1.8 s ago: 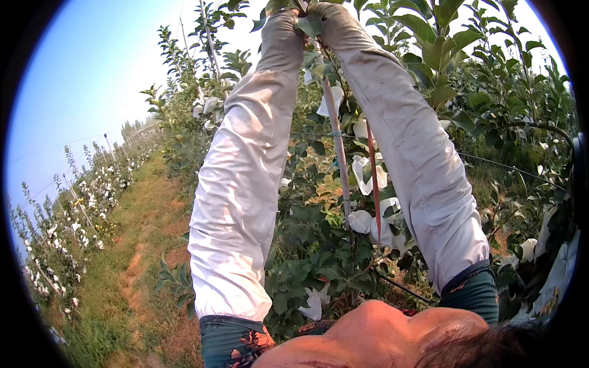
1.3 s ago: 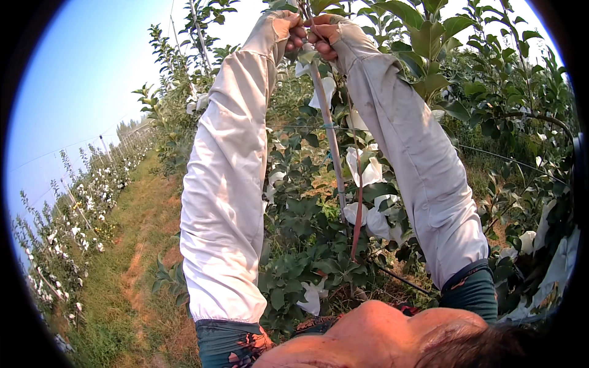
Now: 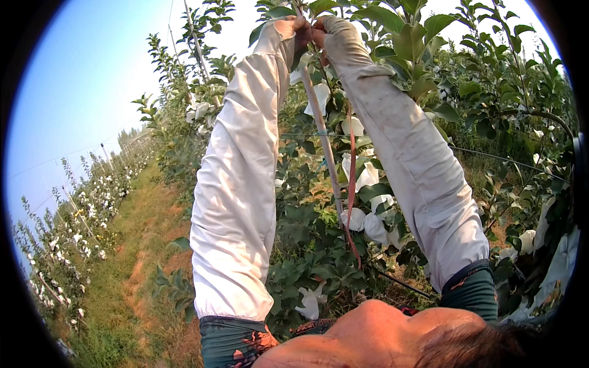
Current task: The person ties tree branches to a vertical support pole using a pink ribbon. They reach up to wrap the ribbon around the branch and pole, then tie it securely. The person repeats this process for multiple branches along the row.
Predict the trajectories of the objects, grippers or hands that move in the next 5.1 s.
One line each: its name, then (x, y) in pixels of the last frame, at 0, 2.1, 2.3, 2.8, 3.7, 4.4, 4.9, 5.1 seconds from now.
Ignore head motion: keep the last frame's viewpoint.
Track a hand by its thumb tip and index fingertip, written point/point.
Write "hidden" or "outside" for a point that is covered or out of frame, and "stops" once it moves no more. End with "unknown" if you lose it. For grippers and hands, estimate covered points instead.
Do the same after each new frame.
pink ribbon: (352, 147) (322, 149) (331, 150) (334, 148) (332, 150) (305, 158) (302, 170) (307, 178)
leafy apple branch: (306, 13) (289, 8) (292, 10) (298, 14) (301, 19) (300, 31) (291, 32) (294, 28)
left hand: (302, 15)/(306, 22) (284, 34)/(285, 29) (284, 32)/(282, 26) (289, 27)/(291, 29) (299, 17)/(307, 28) (306, 58)/(309, 68) (292, 82)/(299, 92) (297, 92)/(305, 104)
right hand: (308, 34)/(308, 31) (289, 30)/(284, 24) (294, 40)/(287, 28) (305, 37)/(302, 28) (307, 48)/(305, 43) (301, 42)/(302, 46) (288, 44)/(283, 52) (291, 36)/(286, 46)

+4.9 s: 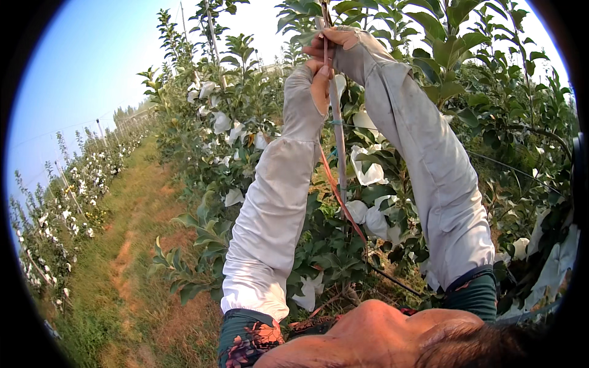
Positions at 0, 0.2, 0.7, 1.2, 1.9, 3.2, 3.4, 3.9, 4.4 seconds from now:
pink ribbon: (323, 155) (327, 164) (343, 105) (328, 118) (329, 137) (302, 162) (294, 162) (297, 157) (291, 175)
leafy apple branch: (327, 18) (330, 16) (335, 14) hidden hidden (306, 29) (298, 25) (301, 30) (290, 37)
left hand: (326, 66)/(331, 77) (331, 77)/(336, 89) (341, 115)/(349, 126) (328, 129)/(334, 139) (328, 145)/(334, 153) (302, 179)/(308, 181) (296, 176)/(299, 179) (302, 181)/(308, 188) (305, 187)/(308, 190)
right hand: (322, 29)/(316, 36) (326, 23)/(318, 32) (336, 10)/(330, 15) (318, 11)/(317, 11) (308, 10)/(304, 5) (309, 281)/(309, 269) (312, 283)/(312, 274) (332, 253)/(334, 244) (335, 280)/(323, 294)

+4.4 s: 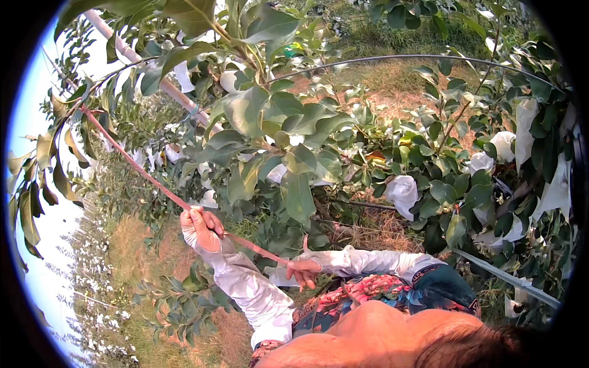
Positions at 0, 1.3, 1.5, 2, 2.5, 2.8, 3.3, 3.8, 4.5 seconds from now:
pink ribbon: (180, 203) (223, 180) (227, 163) (201, 151) (196, 162) (207, 165) (208, 170) (205, 173) (194, 134)
leafy apple branch: (81, 101) hidden hidden (64, 131) (60, 135) hidden hidden hidden hidden
black-handled scissors: hidden hidden hidden hidden (343, 239) (291, 234) (284, 243) (291, 235) (281, 232)
left hand: (192, 212)/(199, 210) (225, 190)/(234, 189) (231, 180)/(235, 178) (205, 168)/(210, 168) (202, 169)/(211, 171) (212, 172)/(221, 175) (214, 178)/(223, 180) (212, 182)/(221, 184) (208, 149)/(208, 150)
right hand: (291, 263)/(290, 278) (341, 287)/(345, 285) (351, 290)/(357, 286) (369, 290)/(371, 285) (349, 246)/(339, 236) (301, 231)/(287, 234) (290, 229)/(277, 246) (294, 225)/(288, 237) (289, 238)/(282, 233)

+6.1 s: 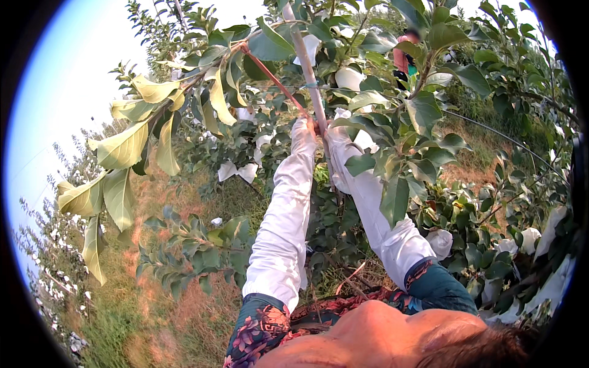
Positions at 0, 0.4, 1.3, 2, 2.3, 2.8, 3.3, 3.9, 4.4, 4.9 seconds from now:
pink ribbon: (279, 85) (287, 87) (286, 80) (288, 84) (299, 91) (304, 89) (307, 89) (300, 88) (298, 89) (303, 87)
leafy apple branch: (204, 72) (209, 77) (208, 71) (217, 78) (230, 84) (234, 87) (238, 85) (232, 83) (230, 81) (231, 88)
left hand: (314, 116)/(319, 119) (317, 118)/(322, 122) (311, 115)/(310, 113) (309, 121)/(310, 113) (315, 128)/(317, 125) (320, 125)/(322, 123) (323, 125)/(323, 123) (317, 126)/(319, 124) (322, 119)/(325, 120) (321, 124)/(324, 123)
right hand: (339, 125)/(339, 122) (331, 122)/(331, 118) (332, 126)/(333, 121) (320, 121)/(315, 117) (322, 123)/(317, 120) (329, 125)/(325, 120) (331, 128)/(328, 122) (326, 126)/(325, 122) (330, 132)/(330, 125) (325, 128)/(330, 126)

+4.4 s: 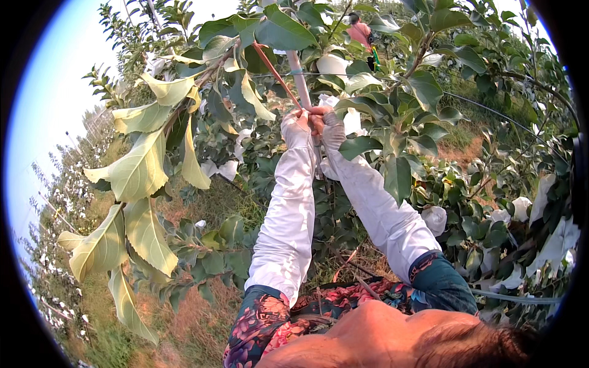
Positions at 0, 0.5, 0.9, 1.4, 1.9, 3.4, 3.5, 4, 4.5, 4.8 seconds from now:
pink ribbon: (279, 78) (283, 76) (288, 73) (283, 79) (279, 85) (294, 81) (295, 60) (285, 51) (283, 70) (278, 74)
leafy apple branch: (208, 74) (208, 82) (212, 79) (218, 81) (229, 89) (231, 96) (254, 90) (240, 88) (216, 74) (204, 73)
left hand: (305, 107)/(308, 108) (303, 112)/(307, 111) (306, 111)/(309, 111) (301, 103)/(302, 111) (297, 102)/(296, 108) (277, 101)/(287, 100) (285, 100)/(294, 99) (282, 108)/(290, 108) (304, 106)/(307, 107) (302, 110)/(306, 110)
right hand: (314, 119)/(313, 112) (309, 116)/(313, 113) (313, 117)/(313, 113) (316, 120)/(317, 119) (325, 124)/(325, 124) (307, 113)/(302, 113) (314, 115)/(309, 113) (312, 112)/(305, 113) (308, 101)/(302, 100) (306, 98)/(304, 104)

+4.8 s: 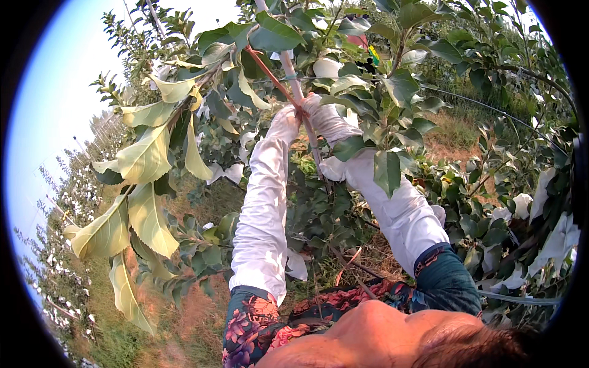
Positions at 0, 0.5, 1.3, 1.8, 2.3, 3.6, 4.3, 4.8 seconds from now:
pink ribbon: (274, 80) (269, 83) (269, 77) (269, 78) (272, 78) (273, 63) (298, 99) (297, 99)
leafy apple branch: (205, 81) (193, 86) (193, 83) (191, 86) (195, 82) (214, 109) (216, 99) (198, 98)
left hand: (299, 114)/(303, 114) (297, 117)/(297, 115) (296, 116)/(297, 112) (294, 104)/(298, 108) (295, 111)/(296, 107) (287, 114)/(285, 114) (296, 113)/(299, 113) (305, 172)/(311, 169)
right hand: (301, 102)/(300, 108) (300, 123)/(301, 116) (301, 113)/(301, 109) (301, 113)/(301, 110) (305, 113)/(304, 109) (299, 112)/(299, 118) (307, 108)/(303, 109) (311, 191)/(306, 185)

